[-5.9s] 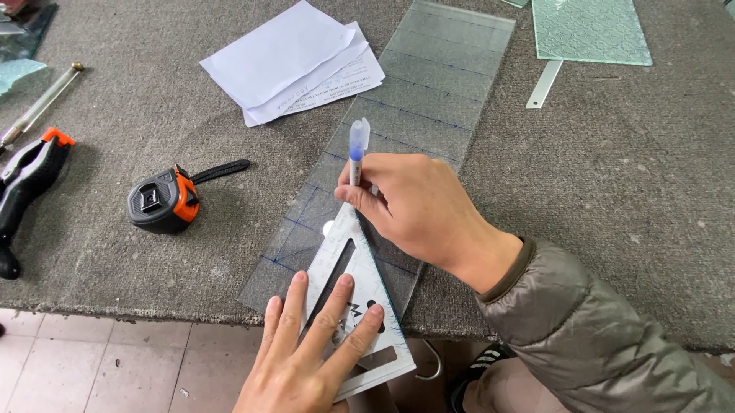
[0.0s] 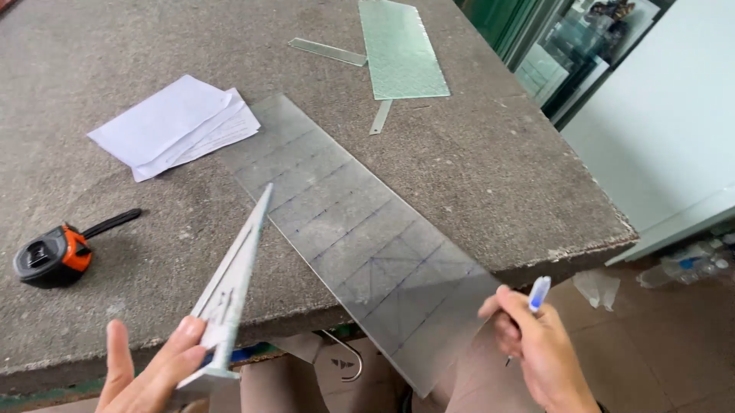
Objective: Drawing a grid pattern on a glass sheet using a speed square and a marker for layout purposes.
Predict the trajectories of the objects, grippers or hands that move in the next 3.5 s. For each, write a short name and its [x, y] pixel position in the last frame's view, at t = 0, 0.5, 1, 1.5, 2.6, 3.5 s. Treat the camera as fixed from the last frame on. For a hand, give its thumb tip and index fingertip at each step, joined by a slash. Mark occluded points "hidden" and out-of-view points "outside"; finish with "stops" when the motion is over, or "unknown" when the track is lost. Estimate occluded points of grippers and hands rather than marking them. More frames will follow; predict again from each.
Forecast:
silver triangular speed square: [230, 296] [373, 306] [390, 305] [394, 309] [393, 303] [391, 303]
blue and white marker: [533, 307] [525, 342] stops
long clear glass sheet with blue grid lines: [350, 229] [364, 226] stops
left hand: [190, 379]/[202, 349] [375, 379]/[388, 336] [387, 359]/[420, 329] [398, 347]/[426, 320] [398, 338]/[424, 315] [404, 336]/[424, 315]
right hand: [498, 295]/[479, 321] [487, 326]/[466, 353] [487, 328]/[465, 353] [488, 328]/[466, 353] [491, 329]/[468, 357] [494, 332]/[471, 359]

